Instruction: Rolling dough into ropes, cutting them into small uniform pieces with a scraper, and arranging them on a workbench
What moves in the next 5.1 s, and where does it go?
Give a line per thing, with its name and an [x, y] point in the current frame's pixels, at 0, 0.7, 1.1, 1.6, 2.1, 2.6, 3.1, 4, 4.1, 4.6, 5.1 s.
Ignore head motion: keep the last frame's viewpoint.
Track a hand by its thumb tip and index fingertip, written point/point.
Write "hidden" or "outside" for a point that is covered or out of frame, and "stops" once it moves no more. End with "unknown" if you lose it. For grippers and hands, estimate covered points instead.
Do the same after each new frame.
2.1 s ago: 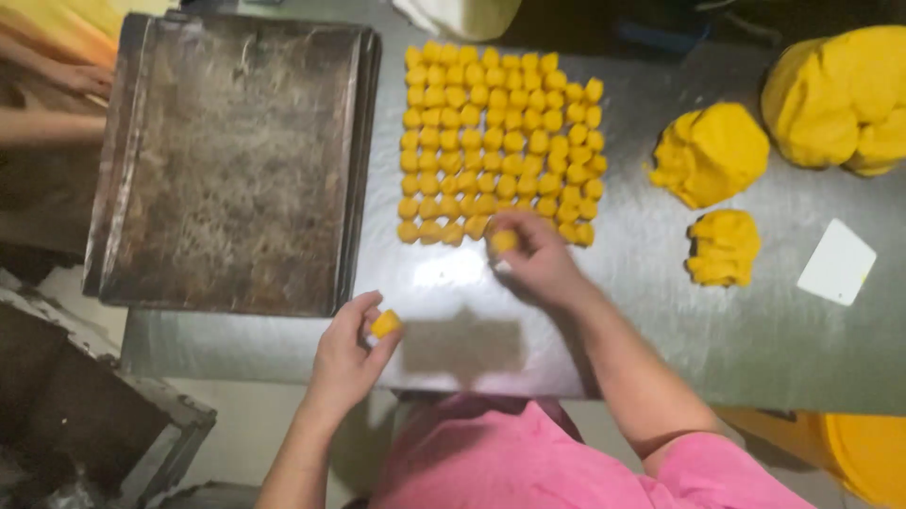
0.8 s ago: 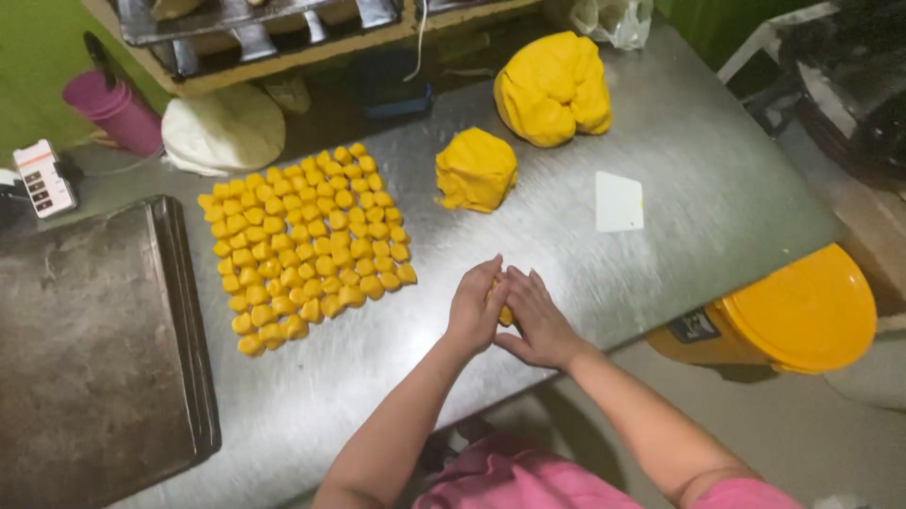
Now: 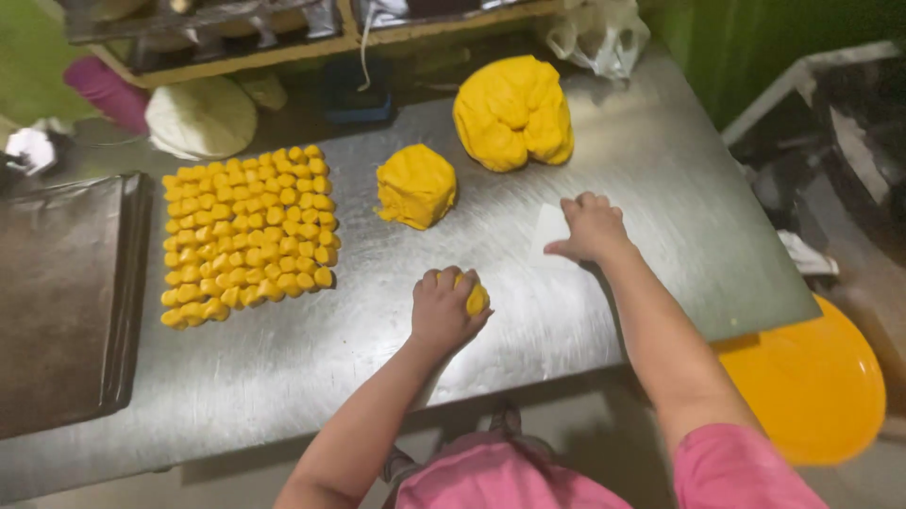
white plastic dough scraper: [556, 229] [439, 297] [403, 178] stops
yellow dough portion: [469, 296] [445, 337] [382, 299] [412, 299] [437, 329] [429, 360] [376, 345] [394, 367] [403, 353] [424, 346] [415, 350]
left hand: [488, 311]/[474, 276] [408, 294]/[445, 293] [399, 325]/[393, 287] [433, 338]/[426, 286] [409, 371]/[385, 326] [400, 372]/[369, 327] [366, 378]/[354, 336] [389, 350]/[382, 317] [412, 345]/[399, 317] [437, 358]/[408, 315] [441, 358]/[411, 315]
right hand: [544, 246]/[566, 204] [438, 318]/[457, 320] [396, 230]/[408, 214] [447, 288]/[447, 279] [425, 355]/[429, 312] [436, 393]/[424, 352] [379, 358]/[388, 324] [414, 370]/[421, 332] [421, 345]/[418, 321] [439, 317]/[426, 294] [396, 325]/[422, 323]

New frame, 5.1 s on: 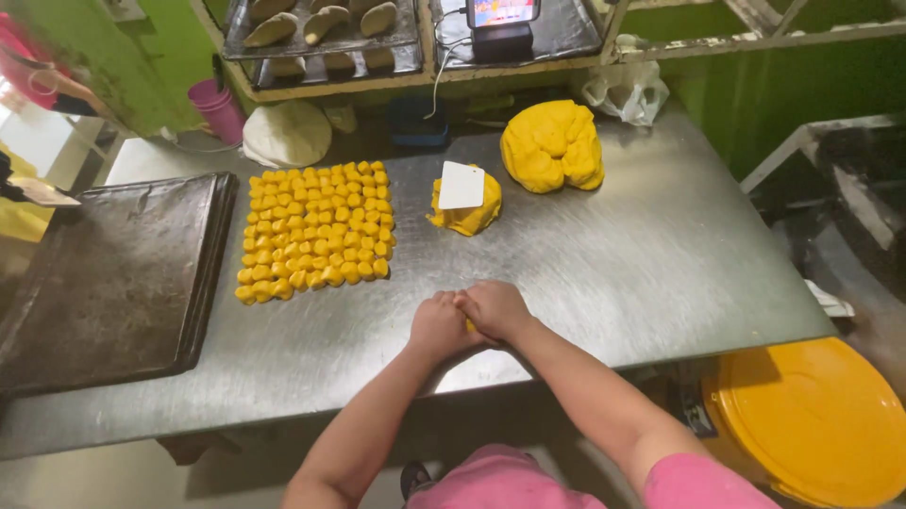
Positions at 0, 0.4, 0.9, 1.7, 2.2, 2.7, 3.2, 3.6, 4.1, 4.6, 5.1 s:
yellow dough portion: [470, 324] [459, 347] [470, 332] [469, 319] [477, 334] [475, 326] [471, 288] [479, 330] [470, 339] [446, 317] [448, 310]
left hand: [489, 339]/[464, 299] [467, 345]/[461, 313] [469, 373]/[468, 331] [487, 339]/[458, 271] [482, 378]/[463, 330] [471, 366]/[463, 323] [487, 271]/[465, 238] [503, 335]/[480, 302] [477, 384]/[454, 333] [419, 311]/[388, 273] [408, 292]/[373, 257]
right hand: [454, 300]/[474, 307] [448, 331]/[456, 323] [459, 367]/[471, 332] [456, 280]/[481, 257] [470, 347]/[477, 313] [490, 343]/[496, 311] [486, 245]/[506, 218] [499, 331]/[511, 295] [505, 366]/[517, 319] [426, 311]/[450, 281] [408, 293]/[438, 262]

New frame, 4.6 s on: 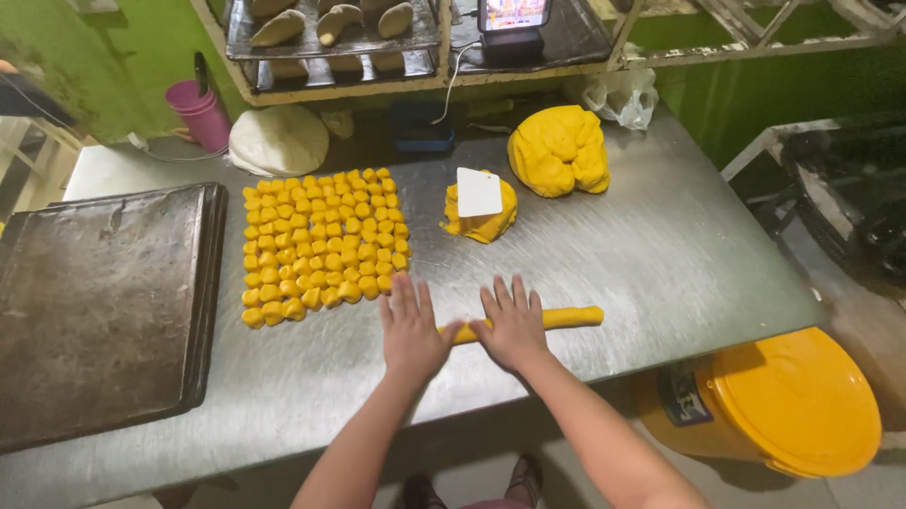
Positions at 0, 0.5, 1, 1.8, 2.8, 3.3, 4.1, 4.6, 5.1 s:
yellow dough portion: [488, 328] [491, 321] [497, 350] [496, 346] [519, 347] [501, 343] [490, 354] [491, 352] [491, 337]
left hand: [463, 324]/[423, 286] [449, 305]/[407, 270] [466, 379]/[429, 338] [452, 383]/[414, 345] [569, 367]/[533, 328] [570, 335]/[538, 298] [360, 408]/[331, 393] [359, 405]/[330, 389] [453, 364]/[425, 330]
right hand: [468, 323]/[485, 290] [449, 306]/[472, 271] [477, 374]/[477, 330] [516, 330]/[522, 291] [587, 363]/[582, 327] [559, 311]/[562, 284] [567, 338]/[578, 302] [568, 335]/[578, 302] [467, 353]/[479, 312]

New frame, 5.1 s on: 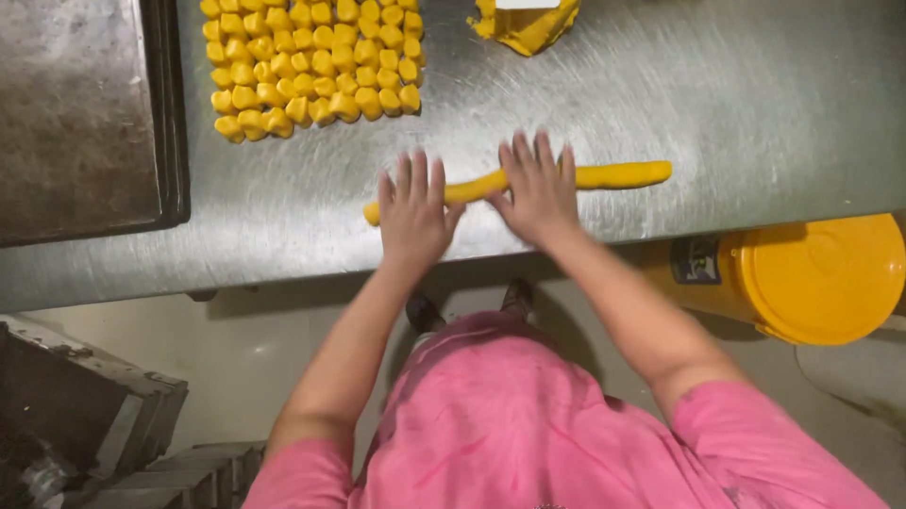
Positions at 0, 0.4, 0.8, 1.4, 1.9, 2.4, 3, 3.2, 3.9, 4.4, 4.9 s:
white plastic dough scraper: [527, 3] [527, 3] [527, 3] [527, 3] [527, 3] [527, 3] outside outside [526, 209] [398, 238] [401, 237]
yellow dough portion: [515, 180] [496, 200] [473, 173] [502, 196] [566, 168] [574, 188] [508, 194] [482, 197] [459, 216] [445, 209] [429, 199]
left hand: [466, 207]/[436, 162] [441, 243]/[414, 195] [402, 165]/[356, 114] [580, 233]/[568, 179] [609, 229]/[591, 172] [567, 233]/[539, 180] [464, 245]/[454, 184] [430, 253]/[427, 207] [367, 259]/[348, 209] [357, 255]/[350, 219] [351, 250]/[344, 218]
right hand: [484, 196]/[504, 147] [482, 246]/[494, 196] [407, 158]/[438, 106] [580, 188]/[597, 147] [615, 224]/[630, 173] [583, 228]/[591, 176] outside outside [501, 204]/[516, 197] [361, 237]/[375, 210] [354, 235]/[371, 218]

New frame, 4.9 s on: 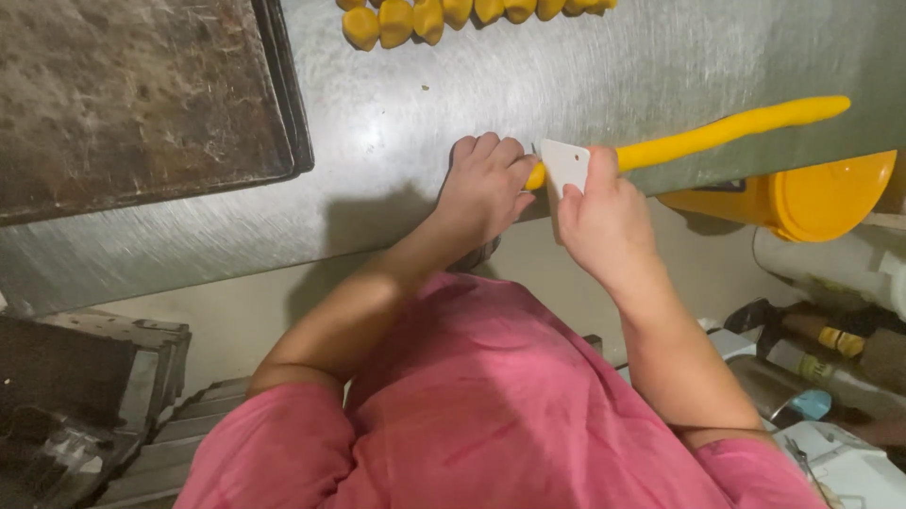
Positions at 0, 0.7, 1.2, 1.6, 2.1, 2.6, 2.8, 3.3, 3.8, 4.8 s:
white plastic dough scraper: [565, 177] [570, 135] [634, 182] [596, 138] [655, 138] [710, 139] [668, 129] [685, 116] [716, 92] [817, 93]
yellow dough portion: [679, 144] [703, 141] [727, 140] [739, 135] [748, 137] [791, 133] [791, 133] [807, 133] [827, 131] [824, 111]
small yellow dough piece: hidden hidden hidden hidden [587, 163] [544, 171] [526, 174] stops
small yellow dough piece: hidden hidden hidden hidden hidden [601, 144] [587, 146] [549, 151] stops
left hand: [527, 198]/[529, 162] [544, 170]/[542, 155] [526, 198]/[518, 145] [561, 177]/[564, 171] [582, 166]/[580, 154] [604, 154]/[601, 135] [621, 170]/[623, 104] [644, 154]/[660, 119] [679, 139]/[680, 125] [712, 149]/[710, 123]
right hand: [571, 188]/[590, 166] [585, 147]/[603, 124] [649, 183]/[671, 158] [624, 150]/[634, 122] [677, 141]/[692, 118] [728, 136]/[751, 110] [695, 130]/[710, 110] [712, 119]/[728, 96] [747, 105]/[763, 82] [842, 86]/[857, 66]

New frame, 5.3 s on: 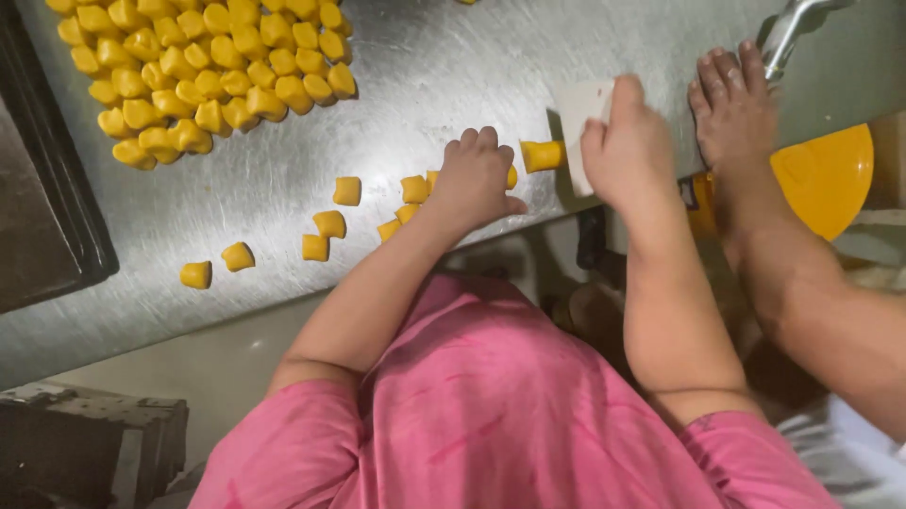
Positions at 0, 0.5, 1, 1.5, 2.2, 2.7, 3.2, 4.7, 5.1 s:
white plastic dough scraper: [585, 127] [592, 121] [594, 104] [615, 80] [723, 52] [684, 49] [699, 41] stops
yellow dough portion: [552, 154] [552, 154] [591, 140] [621, 134] [660, 110] hidden hidden hidden hidden
small yellow dough piece: hidden hidden hidden hidden hidden [658, 100] [518, 125] hidden [470, 20]
small yellow dough piece: hidden hidden hidden hidden hidden hidden [632, 124] [602, 136] [621, 82]
left hand: [524, 201]/[503, 164] [556, 183]/[540, 133] [588, 170]/[581, 113] [610, 157]/[600, 122] [641, 151]/[625, 104] [659, 113]/[654, 89] [534, 133]/[511, 107] [561, 175]/[555, 120] [492, 45]/[467, 9]
right hand: [597, 117]/[611, 103] [613, 109]/[623, 93] [624, 97]/[632, 82] [655, 78]/[663, 70] [774, 29]/[783, 18] [717, 18]/[737, 2] [624, 142]/[625, 105] [600, 157]/[584, 116] [614, 103]/[627, 62]

